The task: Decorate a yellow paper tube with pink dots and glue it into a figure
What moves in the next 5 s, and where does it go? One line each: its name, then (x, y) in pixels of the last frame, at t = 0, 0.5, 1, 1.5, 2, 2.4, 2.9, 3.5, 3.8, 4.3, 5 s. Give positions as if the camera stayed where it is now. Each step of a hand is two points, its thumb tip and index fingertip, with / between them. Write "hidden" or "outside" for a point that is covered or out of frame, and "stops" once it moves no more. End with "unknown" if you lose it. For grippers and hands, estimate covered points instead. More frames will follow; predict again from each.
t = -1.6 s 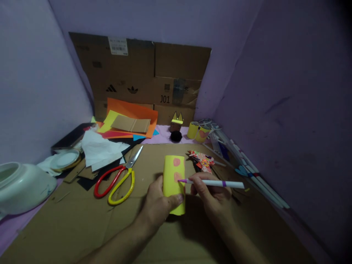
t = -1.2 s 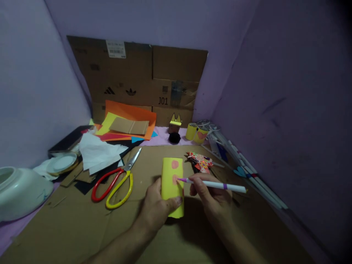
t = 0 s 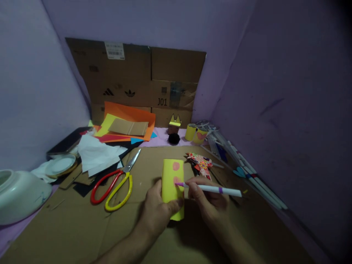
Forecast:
white marker with pink tip: (210, 188) (209, 188) (219, 186) (210, 187) (211, 185) (212, 185) (213, 186) (209, 188) (209, 188) (209, 187) (213, 187)
right hand: (190, 183)/(185, 185) (189, 183)/(183, 181) (199, 177)/(194, 181) (192, 181)/(187, 180) (193, 178)/(188, 182) (195, 179)/(190, 185) (195, 179)/(190, 184) (191, 182)/(186, 187) (192, 181)/(187, 186) (193, 181)/(188, 186) (193, 180)/(189, 181)

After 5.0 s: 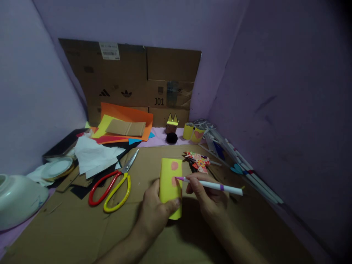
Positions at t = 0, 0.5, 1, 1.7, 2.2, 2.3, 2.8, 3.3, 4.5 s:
right hand: (191, 178)/(186, 179) (188, 181)/(183, 180) (188, 181)/(183, 182) (188, 179)/(184, 180) (186, 181)/(182, 185) (187, 181)/(183, 186) (189, 179)/(185, 183) (191, 178)/(185, 179) (187, 182)/(182, 186)

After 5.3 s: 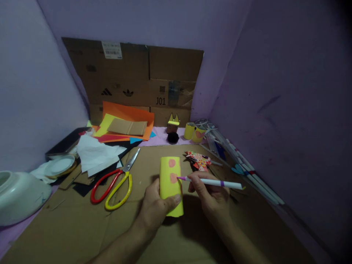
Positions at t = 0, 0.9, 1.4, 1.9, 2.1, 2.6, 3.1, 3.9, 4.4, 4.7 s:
yellow paper tube with pink dots: (171, 186) (171, 185) (183, 190) (174, 180) (169, 178) (169, 176) stops
white marker with pink tip: (210, 182) (213, 179) (198, 172) (212, 171) (225, 173) (205, 186) (200, 187) (203, 185) stops
left hand: (183, 196)/(176, 184) (183, 197)/(176, 184) (195, 219)/(187, 188) (189, 203)/(179, 187) (184, 197)/(174, 186) (184, 194)/(175, 183) (184, 195)/(176, 183) (184, 197)/(176, 184) (183, 199)/(177, 184) (183, 200)/(177, 184)
right hand: (193, 176)/(189, 181) (198, 170)/(193, 166) (190, 171)/(188, 169) (202, 163)/(199, 157) (214, 165)/(202, 166) (188, 181)/(185, 185) (185, 183)/(180, 184) (185, 182)/(181, 187) (187, 182)/(183, 185) (187, 181)/(183, 183)

